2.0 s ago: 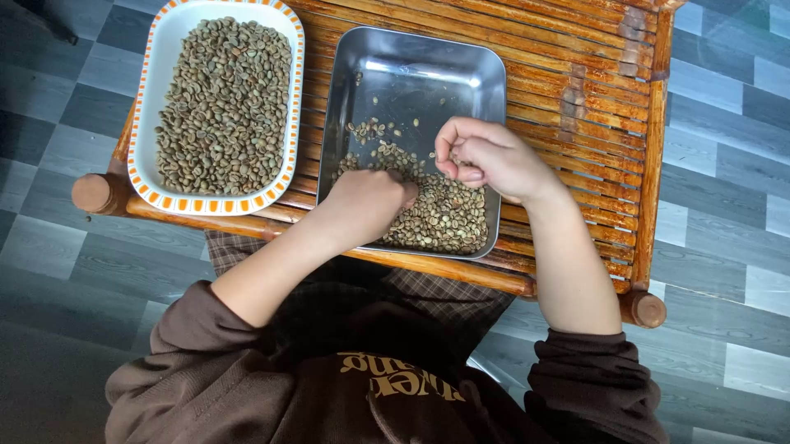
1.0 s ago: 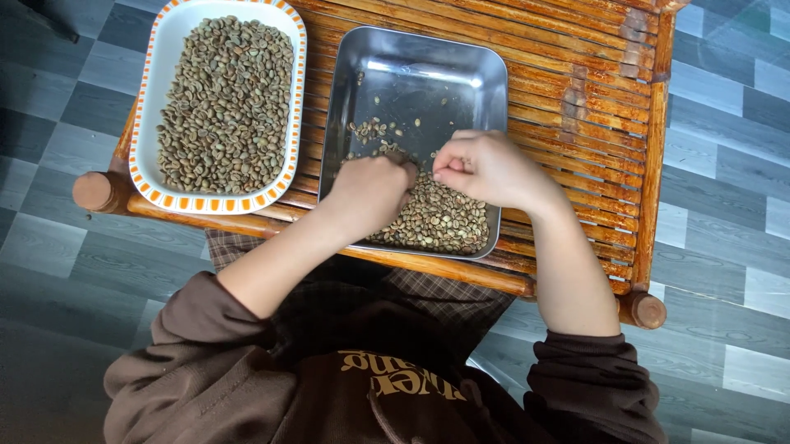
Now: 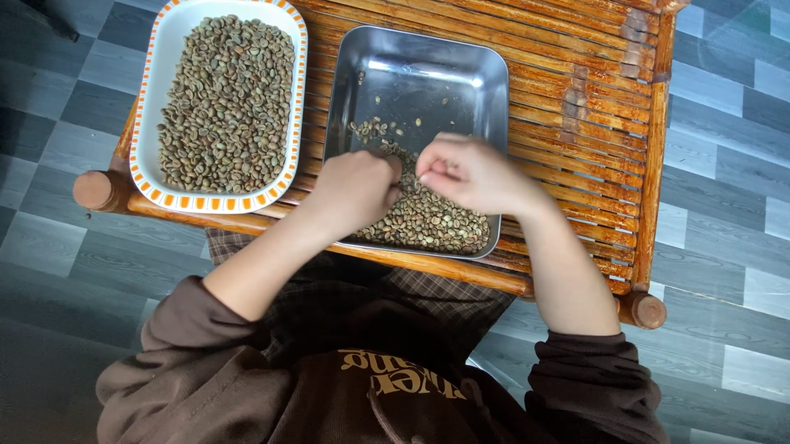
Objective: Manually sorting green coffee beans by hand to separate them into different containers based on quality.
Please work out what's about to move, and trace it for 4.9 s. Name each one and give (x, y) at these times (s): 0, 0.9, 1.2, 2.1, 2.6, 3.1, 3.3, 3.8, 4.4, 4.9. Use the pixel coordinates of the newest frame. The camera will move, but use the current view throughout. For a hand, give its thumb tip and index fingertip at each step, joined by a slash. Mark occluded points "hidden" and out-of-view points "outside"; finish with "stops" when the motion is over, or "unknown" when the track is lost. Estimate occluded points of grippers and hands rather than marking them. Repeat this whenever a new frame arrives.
left hand: (390, 190)/(382, 194) (389, 154)/(421, 167) (385, 140)/(428, 159) (134, 77)/(178, 77) (236, 161)/(240, 144) (241, 145)/(240, 141) (283, 154)/(293, 150) (398, 179)/(405, 167) (407, 205)/(416, 198) (349, 161)/(374, 157)
right hand: (430, 172)/(424, 177) (448, 150)/(434, 155) (428, 137)/(405, 144) (360, 167)/(360, 165) (475, 179)/(451, 172) (470, 180)/(456, 170) (460, 180)/(448, 175) (438, 203)/(428, 200) (456, 196)/(443, 205) (428, 212)/(421, 205)

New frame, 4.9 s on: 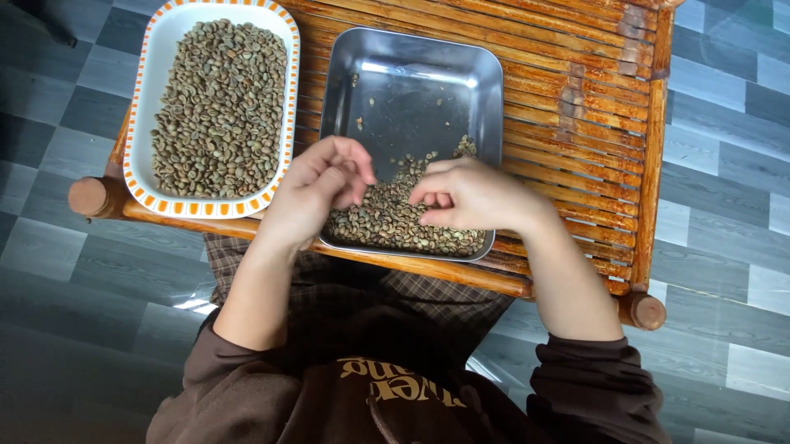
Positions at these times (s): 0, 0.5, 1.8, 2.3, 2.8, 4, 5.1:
left hand: (345, 166)/(370, 162) (403, 207)/(402, 209) (410, 202)/(399, 206) (362, 167)/(382, 171) (398, 196)/(398, 192) (392, 229)/(382, 227) (376, 191)/(374, 190)
right hand: (424, 216)/(417, 209) (426, 207)/(418, 205) (443, 187)/(440, 192) (414, 202)/(410, 194) (437, 179)/(431, 181) (419, 235)/(419, 229) (414, 212)/(413, 211)

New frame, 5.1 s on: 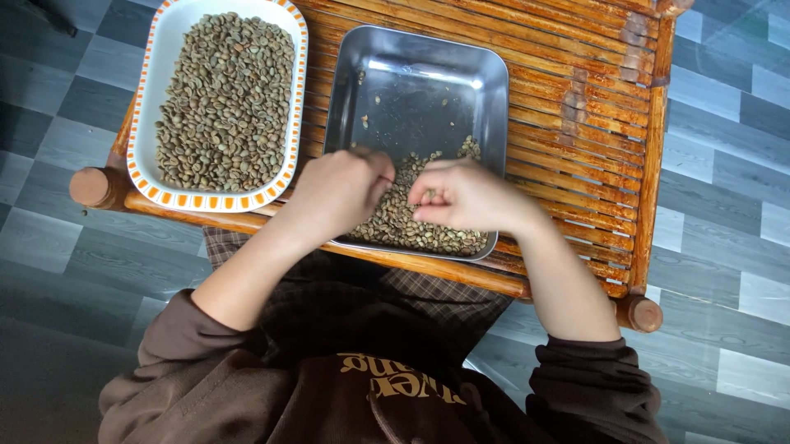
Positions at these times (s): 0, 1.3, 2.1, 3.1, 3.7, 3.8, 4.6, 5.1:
left hand: (382, 186)/(380, 185) (395, 190)/(395, 182) (382, 142)/(417, 163) (363, 170)/(375, 159) (399, 215)/(402, 209) (397, 214)/(400, 211) (386, 205)/(393, 202) (389, 205)/(398, 197)
right hand: (420, 208)/(418, 207) (446, 173)/(427, 177) (457, 133)/(420, 130) (447, 149)/(434, 157) (429, 230)/(424, 225) (430, 231)/(426, 227) (421, 218)/(416, 219) (451, 179)/(442, 179)

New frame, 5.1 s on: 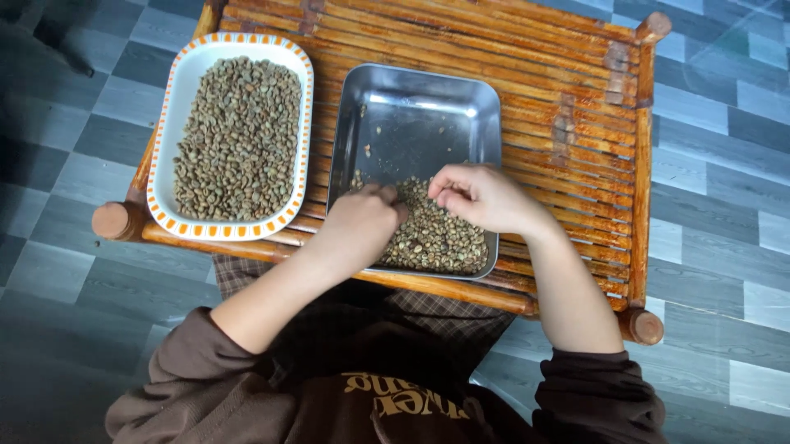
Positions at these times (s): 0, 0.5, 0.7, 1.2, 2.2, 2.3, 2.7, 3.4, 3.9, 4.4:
left hand: (388, 225)/(396, 217) (394, 212)/(394, 213) (386, 195)/(392, 197) (366, 177)/(389, 173) (273, 137)/(277, 120) (275, 144)/(275, 125) (370, 189)/(382, 183) (379, 218)/(381, 211) (389, 206)/(398, 198) (397, 199)/(398, 195)
right hand: (445, 198)/(437, 198) (445, 187)/(437, 185) (438, 199)/(432, 195) (430, 207)/(429, 204) (458, 180)/(425, 167) (445, 193)/(413, 190) (459, 175)/(429, 179) (435, 208)/(427, 208) (432, 201)/(433, 206) (442, 199)/(440, 204)

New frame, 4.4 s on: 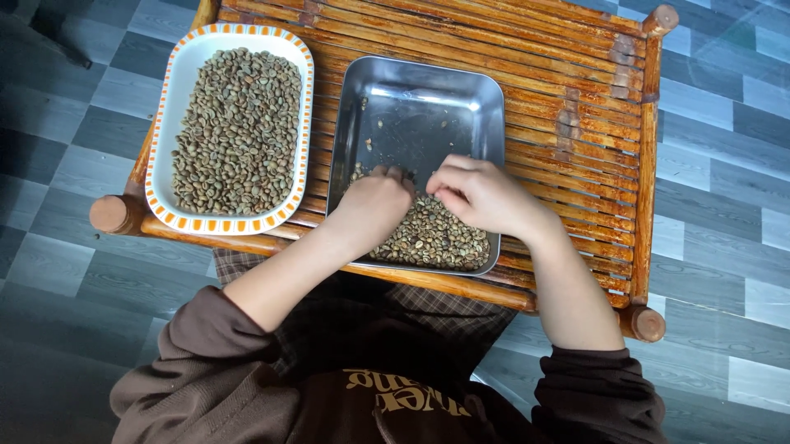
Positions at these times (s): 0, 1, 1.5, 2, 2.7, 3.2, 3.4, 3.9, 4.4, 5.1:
left hand: (395, 191)/(395, 187) (407, 230)/(408, 220) (399, 213)/(399, 210) (374, 175)/(384, 181) (387, 217)/(387, 218) (387, 217)/(383, 221) (395, 209)/(385, 209) (376, 186)/(388, 192) (390, 225)/(395, 218) (394, 201)/(401, 196)
right hand: (441, 192)/(438, 198) (439, 215)/(438, 211) (437, 213)/(430, 213) (428, 229)/(424, 229) (433, 207)/(424, 207) (428, 214)/(424, 217) (431, 200)/(423, 205) (424, 224)/(418, 221) (432, 202)/(425, 203) (437, 194)/(429, 200)

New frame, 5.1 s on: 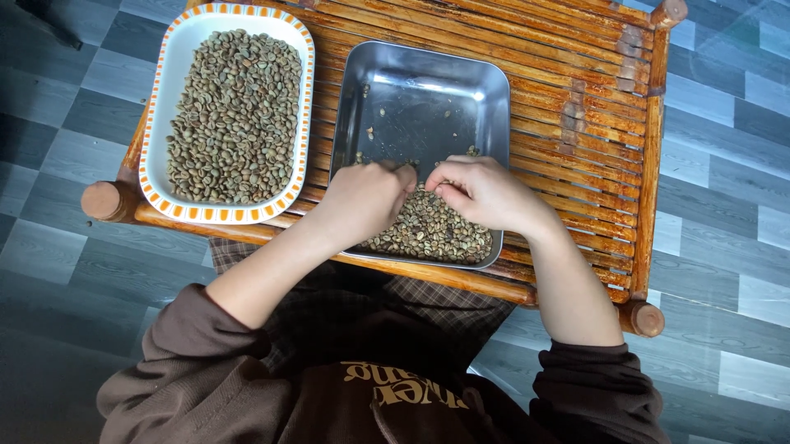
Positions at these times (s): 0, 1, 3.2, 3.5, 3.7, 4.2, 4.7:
left hand: (398, 193)/(406, 187) (389, 151)/(392, 150) unknown
right hand: (443, 187)/(434, 193) (455, 192)/(450, 190) (450, 195)/(445, 182) (437, 197)/(438, 195) (460, 190)/(461, 187) (472, 171)/(461, 161) (411, 181)/(383, 177)

